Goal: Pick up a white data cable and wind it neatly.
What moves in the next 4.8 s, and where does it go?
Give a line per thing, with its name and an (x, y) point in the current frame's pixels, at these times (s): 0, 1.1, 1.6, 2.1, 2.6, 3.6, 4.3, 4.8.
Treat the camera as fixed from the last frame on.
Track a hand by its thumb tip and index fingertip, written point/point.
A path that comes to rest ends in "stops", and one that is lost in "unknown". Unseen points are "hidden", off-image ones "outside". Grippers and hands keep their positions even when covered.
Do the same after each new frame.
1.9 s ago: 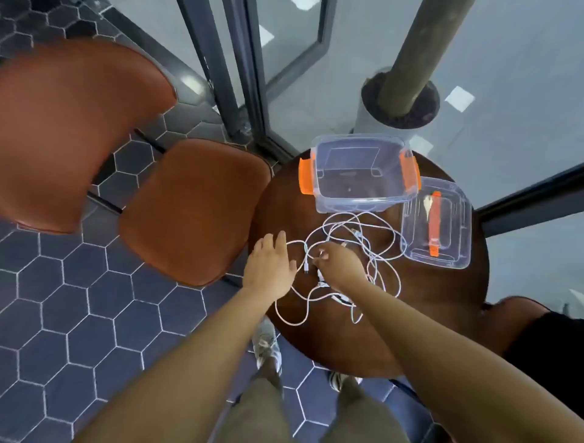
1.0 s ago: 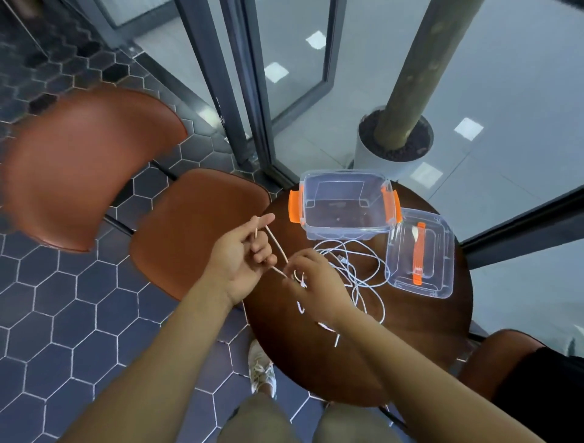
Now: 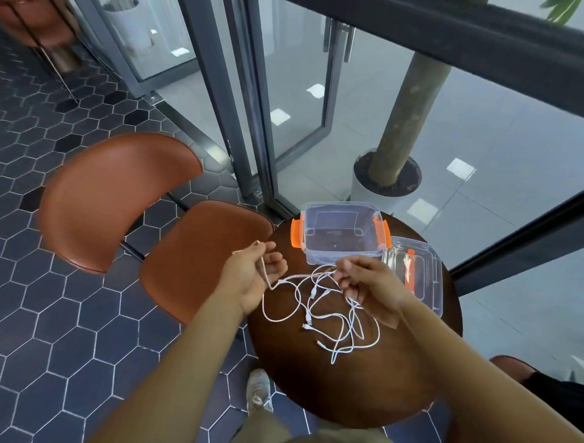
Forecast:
white data cable: (297, 281) (316, 256) (314, 253) (292, 255) (282, 259) (273, 261) (267, 251) (290, 265)
left hand: (266, 246)/(278, 250) (293, 213)/(317, 217) (301, 235)/(323, 249) (287, 233)/(306, 237) (260, 220)/(283, 217) (267, 231)/(285, 240) (216, 207)/(270, 211) (261, 209)/(324, 255)
right hand: (341, 267)/(334, 265) (317, 263)/(316, 276) (319, 229)/(329, 239) (294, 237)/(302, 238) (298, 281)/(296, 283) (277, 240)/(275, 241) (309, 276)/(306, 287) (293, 232)/(304, 240)

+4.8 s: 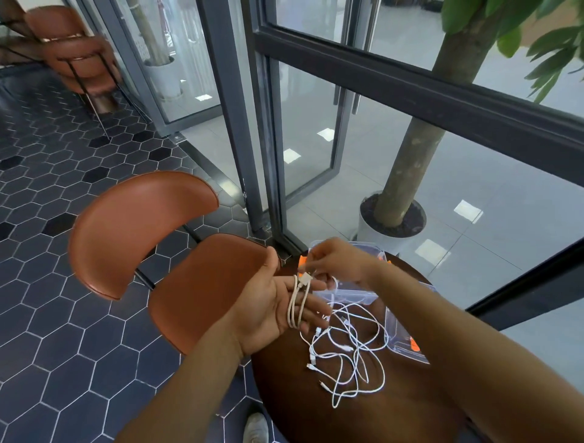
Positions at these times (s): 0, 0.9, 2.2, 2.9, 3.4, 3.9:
white data cable: (298, 300) (292, 302) (298, 291) (297, 282) (312, 323) (305, 323)
left hand: (275, 247)/(330, 292) (272, 248)/(317, 280) (301, 271)/(316, 269) (289, 250)/(305, 253) (326, 310)/(333, 330) (317, 305)/(328, 313)
right hand: (302, 269)/(312, 277) (285, 286)/(278, 279) (305, 293)/(304, 294) (320, 305)/(316, 312) (320, 282)/(327, 290) (316, 307)/(309, 301)

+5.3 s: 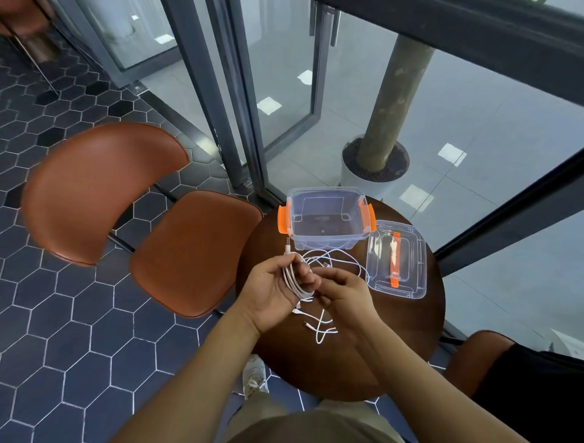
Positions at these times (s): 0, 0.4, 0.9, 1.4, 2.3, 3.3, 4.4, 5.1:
white data cable: (297, 278) (303, 275) (312, 275) (313, 273) (301, 262) (317, 272) (312, 281) (308, 280)
left hand: (297, 258)/(305, 264) (301, 258)/(309, 269) (300, 267)/(307, 271) (302, 268)/(308, 273) (290, 264)/(295, 270) (303, 264)/(312, 269) (301, 270)/(304, 281) (300, 264)/(313, 268)
right hand: (310, 281)/(310, 277) (312, 283)/(312, 276) (332, 275)/(329, 272) (328, 284)/(321, 276) (345, 246)/(336, 245) (329, 262)/(323, 262) (324, 257)/(321, 258) (312, 272)/(305, 261)

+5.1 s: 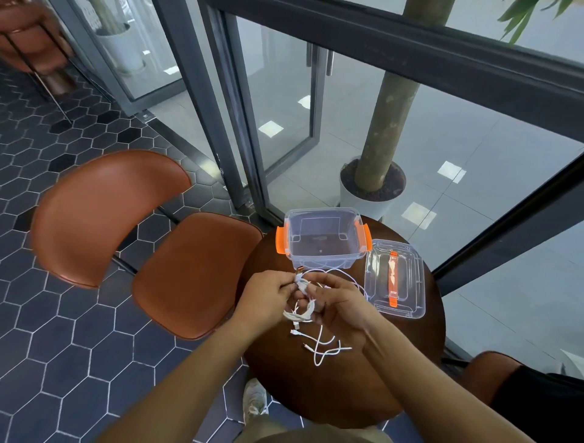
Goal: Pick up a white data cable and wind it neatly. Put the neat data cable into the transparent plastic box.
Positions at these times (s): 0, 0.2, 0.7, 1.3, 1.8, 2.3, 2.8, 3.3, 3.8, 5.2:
white data cable: (302, 301) (306, 301) (310, 302) (310, 298) (320, 293) (323, 273) (315, 237) (315, 242) (307, 248) (304, 248)
left hand: (294, 284)/(307, 288) (295, 290)/(305, 271) (298, 286)/(313, 279) (298, 282)/(313, 278) (309, 278)/(324, 274) (293, 260)/(297, 255) (296, 243)/(288, 222) (274, 243)/(270, 236) (277, 258)/(266, 241) (278, 256)/(266, 242)
right hand: (305, 292)/(298, 282) (306, 288)/(307, 280) (315, 285)/(313, 281) (321, 286)/(320, 284) (329, 282)/(329, 285) (334, 263)/(333, 267) (321, 230)/(323, 234) (322, 236)/(322, 240) (312, 239)/(313, 243) (309, 235)/(310, 237)

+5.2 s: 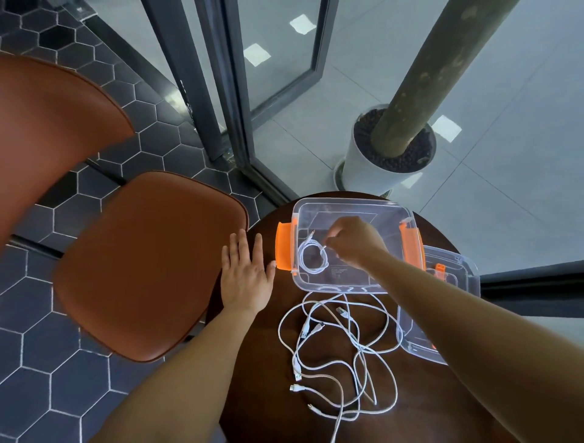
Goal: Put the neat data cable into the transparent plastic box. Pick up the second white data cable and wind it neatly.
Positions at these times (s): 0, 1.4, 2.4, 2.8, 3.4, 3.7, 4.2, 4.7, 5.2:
white data cable: (349, 352) (328, 329) (345, 336) (356, 302) (314, 336) (328, 335) (319, 358) (289, 323) (283, 329)
left hand: (273, 262)/(255, 236) (316, 320)/(324, 333) (266, 334)/(292, 333) (251, 329)/(281, 342) (252, 330)/(298, 340) (360, 392)/outside (321, 368)/(363, 367) (258, 321)/(294, 346) (262, 356)/(312, 377)
right hand: (325, 238)/(325, 238) (344, 336)/(342, 337) (440, 384)/(433, 367) (507, 364)/(493, 351) (381, 374)/(377, 369) (373, 302)/(392, 342) (357, 388)/(349, 404) (339, 432)/(333, 404) outside

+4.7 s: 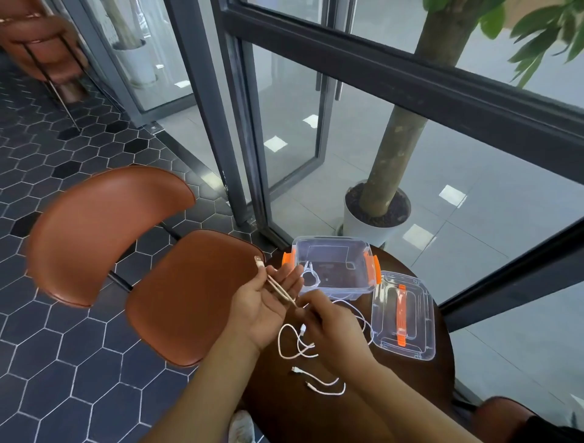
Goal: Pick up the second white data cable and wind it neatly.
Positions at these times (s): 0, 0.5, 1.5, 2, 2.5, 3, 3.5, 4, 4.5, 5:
white data cable: (285, 292) (280, 295) (283, 304) (271, 287) (289, 305) (290, 304) (287, 292) (278, 292) (284, 304) (279, 299)
left hand: (267, 266)/(280, 270) (268, 269)/(283, 270) (278, 287)/(295, 286) (257, 263)/(272, 266) (286, 280)/(301, 291) (289, 283)/(308, 298) (287, 271)/(302, 271) (276, 269)/(293, 261) (260, 262)/(310, 293) (257, 265)/(305, 284)
right hand: (298, 308)/(297, 300) (299, 323)/(295, 335) (295, 305)/(286, 300) (294, 315)/(291, 323) (322, 301)/(316, 304) (310, 263)/(314, 276) (300, 299)/(280, 271) (300, 318)/(297, 322) (311, 291)/(311, 294) (292, 297)/(286, 294)

